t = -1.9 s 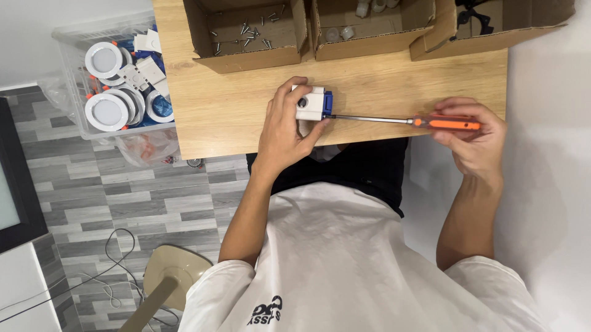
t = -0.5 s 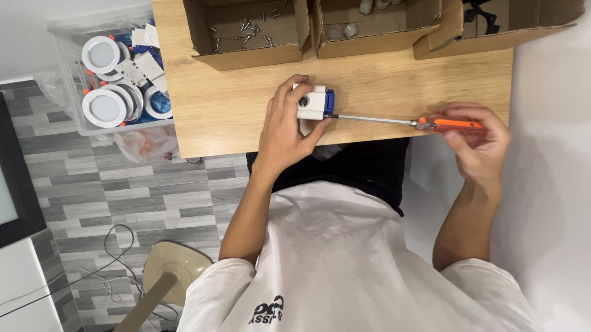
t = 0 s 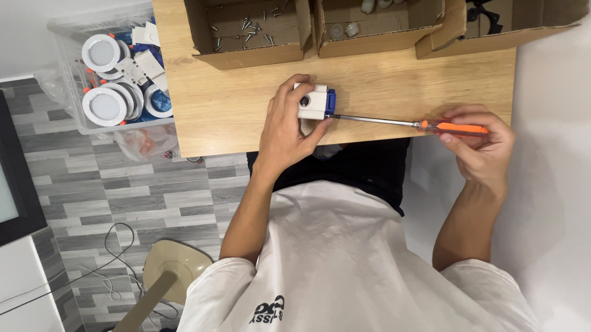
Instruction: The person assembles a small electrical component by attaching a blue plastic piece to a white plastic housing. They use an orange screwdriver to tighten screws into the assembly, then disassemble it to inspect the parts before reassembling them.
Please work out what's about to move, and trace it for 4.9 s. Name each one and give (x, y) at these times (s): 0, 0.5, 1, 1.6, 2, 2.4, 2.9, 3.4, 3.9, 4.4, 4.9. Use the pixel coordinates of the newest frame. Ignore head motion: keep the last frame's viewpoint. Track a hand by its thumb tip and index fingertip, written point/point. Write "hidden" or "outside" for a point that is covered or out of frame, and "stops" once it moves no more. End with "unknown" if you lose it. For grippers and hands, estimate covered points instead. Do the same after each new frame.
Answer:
orange-handled screwdriver: (416, 124) (415, 124) (414, 125) (414, 125) (413, 124) (413, 123) (417, 123) (420, 125) (431, 126) (435, 114) (431, 133)
left hand: (331, 125)/(315, 92) (326, 129)/(313, 93) (326, 127)/(314, 92) (327, 128)/(313, 93) (329, 126)/(314, 92) (329, 126)/(314, 93) (329, 124)/(314, 93) (343, 135)/(336, 117) (301, 94)/(314, 95) (320, 102)/(307, 70) (340, 128)/(324, 95)
right hand: (444, 141)/(458, 128) (447, 132)/(451, 125) (451, 127)/(448, 123) (450, 127)/(449, 123) (452, 125)/(446, 122) (454, 132)/(450, 118) (446, 143)/(458, 135) (451, 146)/(465, 140) (464, 149)/(480, 140) (476, 131)/(484, 119) (493, 135)/(482, 129)

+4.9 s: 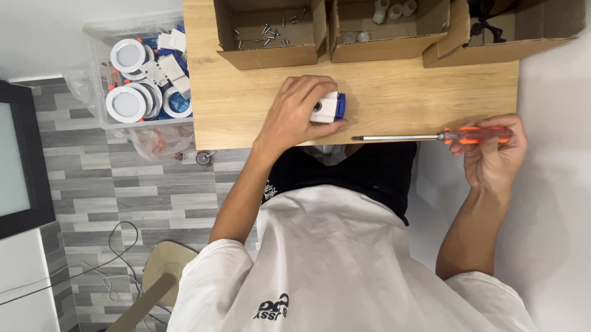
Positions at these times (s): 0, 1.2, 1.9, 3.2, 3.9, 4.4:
orange-handled screwdriver: (436, 136) (418, 129) (414, 132) stops
left hand: (350, 127)/(336, 95) (346, 132)/(340, 111) stops
right hand: (495, 139)/(486, 135) (463, 133)/(468, 130) (451, 139)/(448, 133) (447, 138)/(450, 130) (444, 140)/(460, 125) (447, 140)/(455, 131)

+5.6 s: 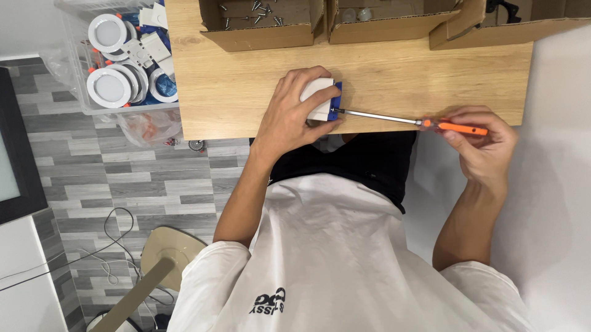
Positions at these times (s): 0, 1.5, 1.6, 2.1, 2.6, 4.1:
orange-handled screwdriver: (416, 122) (417, 123) (416, 124) (420, 119) (420, 121) (456, 105)
left hand: (343, 120)/(339, 96) (342, 122)/(339, 97) (342, 125)/(339, 97) (333, 117)/(339, 97) (332, 118)/(337, 99) (279, 19)/(265, 32)
right hand: (446, 137)/(457, 126) (449, 134)/(457, 119) (461, 122)/(449, 119) (448, 138)/(466, 122) (455, 129)/(466, 117) (490, 140)/(506, 127)

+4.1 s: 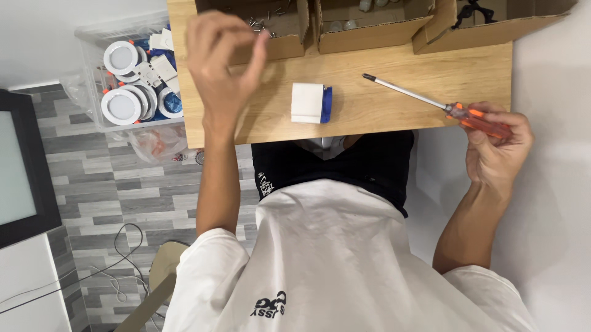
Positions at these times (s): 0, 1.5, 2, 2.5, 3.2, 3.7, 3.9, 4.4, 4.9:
orange-handled screwdriver: (441, 106) (416, 126) (412, 128) (410, 132) stops
white plastic housing with blue cap: (311, 103) (311, 113) stops
left hand: (266, 34)/(254, 45) (334, 131)/(326, 112) (334, 131)/(326, 114) stops
right hand: (477, 137)/(491, 124) (468, 130)/(469, 126) (464, 131)/(466, 127) (460, 130)/(447, 140) (442, 144)/(446, 131) (433, 149)/(443, 139) (453, 128)/(438, 129) (434, 151)/(448, 131) (437, 143)/(452, 129)

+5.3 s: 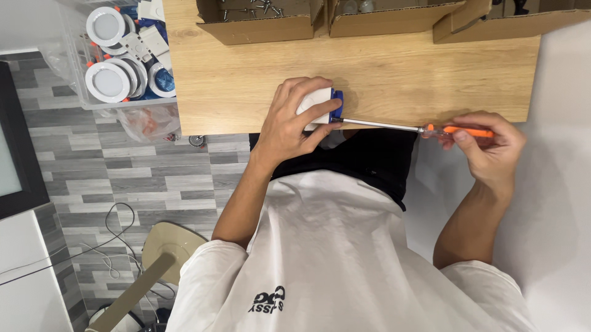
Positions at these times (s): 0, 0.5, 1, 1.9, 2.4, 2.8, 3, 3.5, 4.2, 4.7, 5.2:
orange-handled screwdriver: (419, 129) (419, 128) (419, 128) (421, 126) (419, 128) (421, 125) (417, 127) (420, 128) (421, 127) (427, 129) (447, 126)
left hand: (342, 125)/(340, 107) (345, 125)/(340, 108) (345, 123)/(340, 108) (347, 124)/(342, 109) (336, 122)/(340, 110) (331, 122)/(339, 110) (330, 122)/(340, 108) (327, 123)/(339, 110) (331, 122)/(339, 112) (332, 123)/(333, 126) (331, 115)/(327, 115)
right hand: (456, 133)/(459, 126) (462, 125)/(457, 122) (467, 122)/(454, 122) (456, 136)/(462, 124) (464, 123)/(458, 123) (452, 140)/(469, 124) (466, 124)/(452, 123) (462, 141)/(467, 125) (468, 131)/(458, 126) (458, 150)/(472, 141) (487, 149)/(499, 139)

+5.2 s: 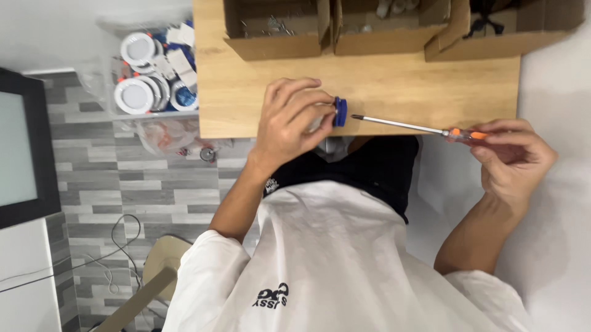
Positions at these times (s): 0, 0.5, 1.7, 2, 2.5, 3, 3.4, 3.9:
orange-handled screwdriver: (440, 132) (429, 120) (430, 132) (432, 141) (415, 154) (386, 134) stops
left hand: (336, 117)/(333, 115) (296, 12)/(288, 9) (343, 132)/(343, 118) (345, 134)/(338, 120) (345, 134)/(344, 116) (343, 135)/(343, 116) stops
right hand: (477, 151)/(488, 142) (466, 140)/(473, 134) (484, 137)/(483, 135) (486, 135)/(492, 129) (373, 149)/(375, 140) (343, 129)/(340, 126) (346, 134)/(343, 131) (345, 139)/(344, 136)

